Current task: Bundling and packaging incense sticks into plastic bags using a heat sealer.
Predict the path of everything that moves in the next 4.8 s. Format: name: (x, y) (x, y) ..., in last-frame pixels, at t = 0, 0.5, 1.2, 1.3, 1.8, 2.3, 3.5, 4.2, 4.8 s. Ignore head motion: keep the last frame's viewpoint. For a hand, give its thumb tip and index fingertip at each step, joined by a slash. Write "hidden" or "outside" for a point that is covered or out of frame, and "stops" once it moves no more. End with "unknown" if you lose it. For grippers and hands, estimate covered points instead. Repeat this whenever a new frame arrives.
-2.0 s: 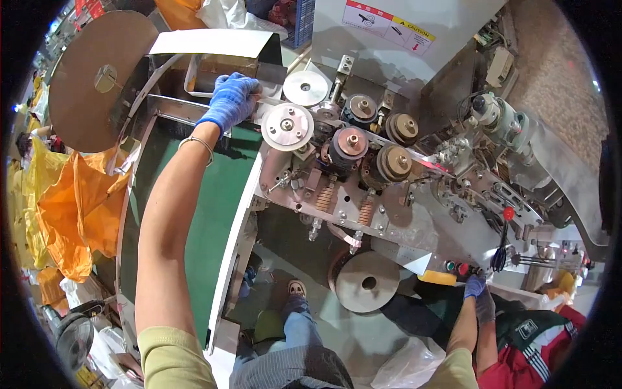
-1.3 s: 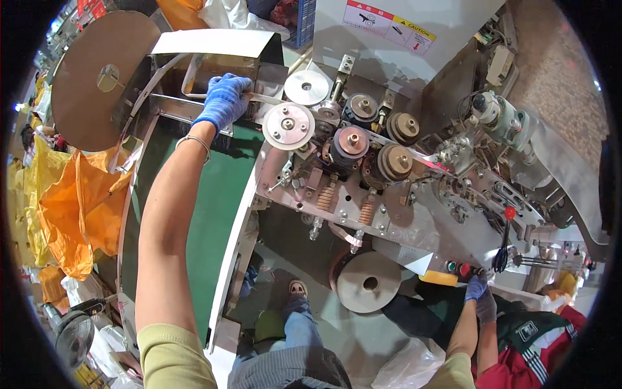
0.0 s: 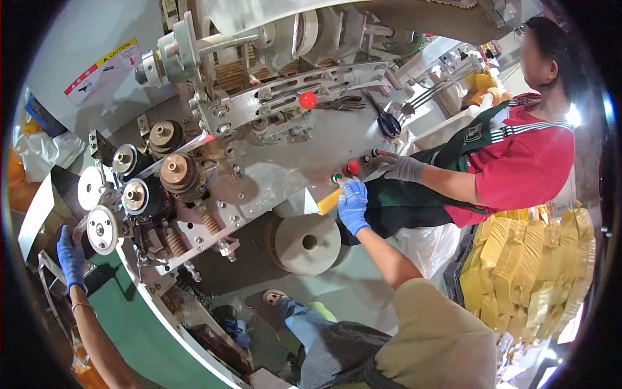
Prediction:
long white wrapper strip: (80, 230) (79, 234) (83, 280) (89, 283) (156, 380) (217, 376) outside outside outside
lever with red knob: (308, 100) (308, 100) (312, 96) (310, 94) (328, 138) (339, 166) (339, 166) hidden hidden
left hand: (75, 233)/(66, 226) (74, 238)/(69, 237) (78, 322)/(77, 325) (91, 338)/(89, 342) outside (323, 377)/(314, 377) outside outside outside
right hand: (342, 195)/(341, 180) (346, 192)/(345, 176) (315, 99)/(314, 87) (312, 92)/(305, 86) (342, 145)/(345, 140) outside/(248, 387) outside (145, 327)/(125, 310) (139, 334)/(133, 330)

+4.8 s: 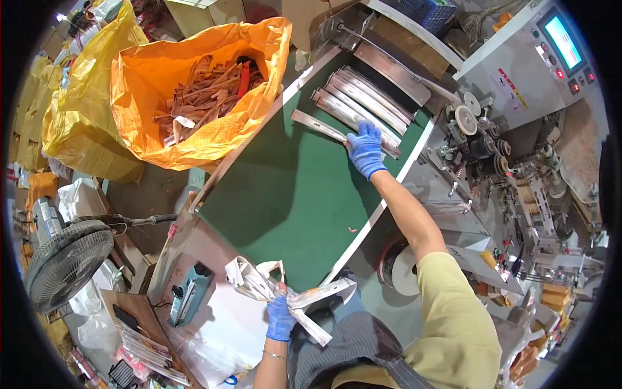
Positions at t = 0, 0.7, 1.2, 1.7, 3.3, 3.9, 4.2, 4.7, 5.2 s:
long white wrapper strip: (277, 290) (285, 242) (207, 239) (188, 84) hidden hidden hidden hidden hidden
large clear plastic bag: hidden hidden hidden hidden outside outside outside (282, 388) (275, 382)
left hand: (282, 287)/(285, 283) (293, 234)/(281, 224) (222, 227)/(236, 218) (254, 85)/(243, 54) outside outside outside (272, 354)/(269, 350) (285, 344)/(281, 339)
right hand: (350, 142)/(354, 136) (333, 158)/(341, 136) (323, 295)/(320, 291) (451, 160)/(448, 124) (231, 335)/(216, 323) (251, 381)/(248, 378) outside (286, 383)/(287, 383) (283, 383)/(281, 383)

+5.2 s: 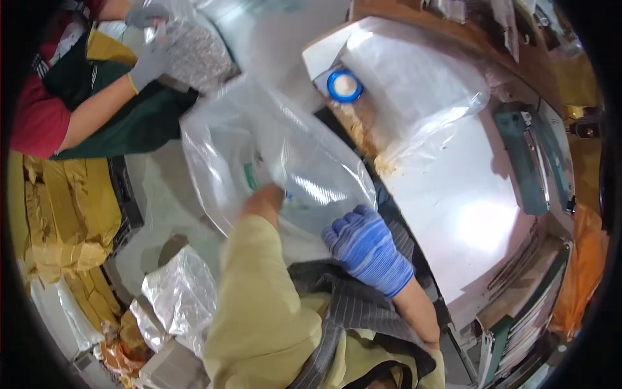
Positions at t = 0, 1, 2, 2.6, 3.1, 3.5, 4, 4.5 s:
large clear plastic bag: (272, 160) (236, 172) (258, 132) (258, 132) (258, 132) hidden hidden hidden
small clear plastic bag: (418, 97) (418, 97) (425, 100) (455, 110) (472, 143) (452, 119) stops
joined stick wrappers: hidden hidden hidden hidden hidden (492, 388) (487, 388) (481, 376)
left hand: (319, 184)/(325, 179) (243, 128)/(248, 112) (411, 137)/(408, 134) (456, 116)/(445, 112) (458, 142)/(464, 131) (501, 242)/(519, 223) (506, 243)/(517, 231) (492, 361)/(487, 362)
right hand: (339, 245)/(338, 237) (328, 230)/(323, 222) (431, 292)/(435, 290) (479, 171)/(478, 174) (489, 198)/(490, 202) (503, 357)/(509, 358) (482, 381)/(486, 379) (433, 377)/(439, 380)

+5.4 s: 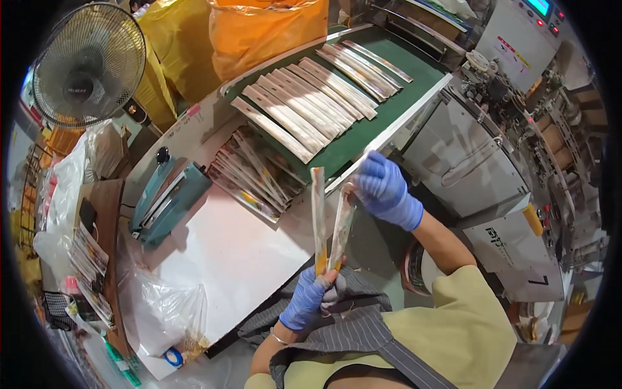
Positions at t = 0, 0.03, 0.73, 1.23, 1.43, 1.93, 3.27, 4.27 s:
joined stick wrappers: (328, 233) (327, 235) (313, 245) (339, 253) (352, 247) (394, 242) (385, 230) hidden
bare wooden sticks: hidden hidden (394, 171) (382, 207) (400, 200) (413, 199) hidden hidden
left hand: (335, 267)/(345, 268) (333, 270)/(343, 272) (314, 288)/(313, 271) (324, 293)/(325, 281) (333, 294)/(334, 281) (374, 268)/(374, 259) (346, 262)/(337, 262) (114, 238)/(106, 232)
right hand: (355, 184)/(359, 183) (353, 190)/(356, 190) (409, 139)/(401, 142) (364, 207)/(363, 205) (384, 205)/(387, 202) (408, 222)/(410, 219) (533, 190)/(538, 184) (302, 0)/outside

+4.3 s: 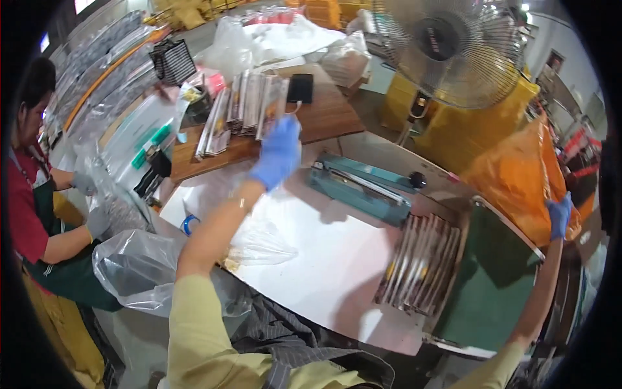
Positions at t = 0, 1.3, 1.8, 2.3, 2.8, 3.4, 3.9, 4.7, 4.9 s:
small clear plastic bag: (251, 238) (251, 238) (251, 238) (251, 238) (251, 238) (257, 233) (322, 335) (356, 257) (365, 266)
bundle of wrapped sticks: (420, 265) (412, 259) (400, 255) (381, 259) (331, 329) (279, 325) (317, 344) (355, 269) (360, 276)
left hand: (303, 139)/(305, 126) (354, 235)/(351, 225) (413, 248)/(403, 231) (359, 219)/(388, 243) (343, 293)/(362, 300) (252, 281)/(265, 266) (283, 354)/(297, 351) (354, 282)/(365, 254) (384, 252)/(385, 237)
right hand: (560, 205)/(572, 198) (434, 233)/(451, 244) (414, 241)/(413, 245) (364, 299)/(399, 251) (357, 287)/(346, 269) (268, 264)/(265, 253) (337, 365)/(333, 357) (384, 217)/(392, 220) (417, 175)/(422, 174)

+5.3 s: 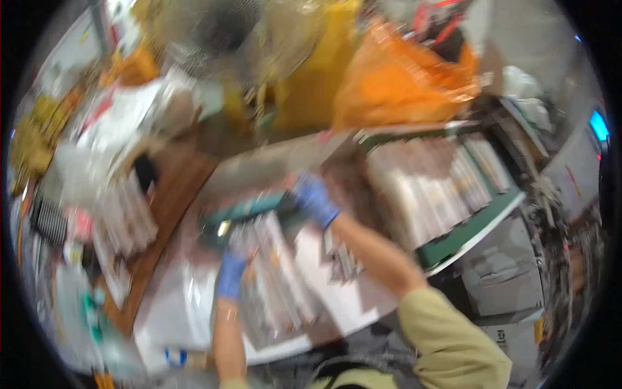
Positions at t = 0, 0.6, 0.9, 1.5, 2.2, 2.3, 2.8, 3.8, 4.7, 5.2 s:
small clear plastic bag: (272, 277) (272, 270) (274, 285) (260, 285) stops
bundle of wrapped sticks: (274, 280) (272, 273) (276, 288) (261, 287) stops
bundle of wrapped sticks: (342, 255) (342, 255) (342, 255) (437, 220) (394, 249) (392, 272) (395, 292) outside (332, 365) (325, 356)
small clear plastic bag: (185, 306) (185, 306) (185, 306) (185, 306) (185, 306) (185, 306) (185, 306) (187, 312) (209, 293) (228, 311)
left hand: (275, 243)/(268, 232) (257, 270)/(252, 262) (269, 267)/(251, 251) (355, 227)/(339, 217) (358, 218)/(342, 211) (350, 243)/(341, 233) (295, 254)/(333, 250) (185, 318)/(183, 316) (267, 323)/(256, 314) (275, 340)/(266, 323)
right hand: (313, 180)/(312, 181) (306, 184)/(311, 169) (438, 156)/(446, 147) (432, 184)/(434, 181) (353, 211)/(350, 218) (354, 232)/(345, 237) (352, 311)/(367, 239) (309, 305)/(306, 308) (274, 310)/(273, 312) (256, 312)/(250, 301)

